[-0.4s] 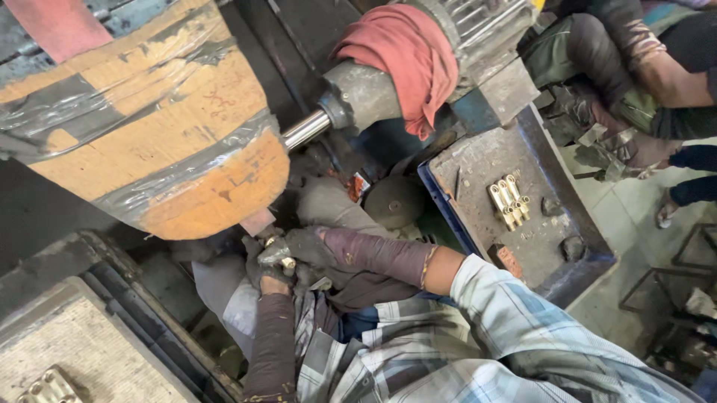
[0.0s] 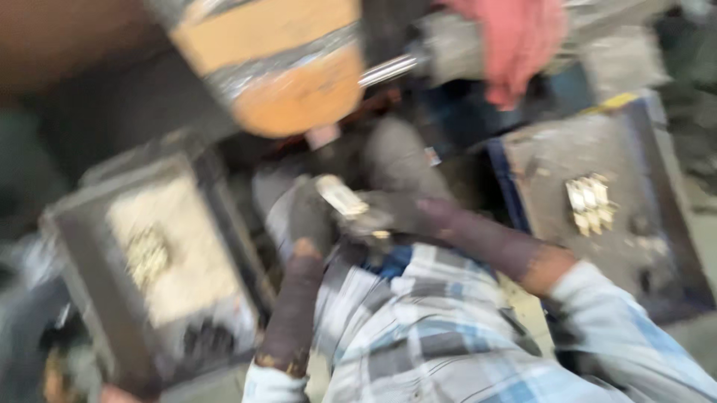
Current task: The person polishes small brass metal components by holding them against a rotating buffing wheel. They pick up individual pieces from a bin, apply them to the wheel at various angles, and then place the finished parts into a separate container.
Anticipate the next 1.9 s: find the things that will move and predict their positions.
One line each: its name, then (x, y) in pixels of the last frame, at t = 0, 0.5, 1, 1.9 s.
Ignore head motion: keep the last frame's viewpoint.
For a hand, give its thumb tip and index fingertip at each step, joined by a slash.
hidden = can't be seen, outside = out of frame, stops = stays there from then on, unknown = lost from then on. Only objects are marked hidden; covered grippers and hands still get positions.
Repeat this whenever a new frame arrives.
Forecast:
brass metal component: (346, 201) (371, 240) (388, 241) (331, 174)
left hand: (303, 182)/(328, 180) (328, 240)/(338, 225) (341, 269)/(337, 220) (298, 175)/(310, 176)
right hand: (354, 227)/(342, 223) (407, 226)/(389, 218) (426, 235)/(407, 216) (349, 156)/(345, 166)

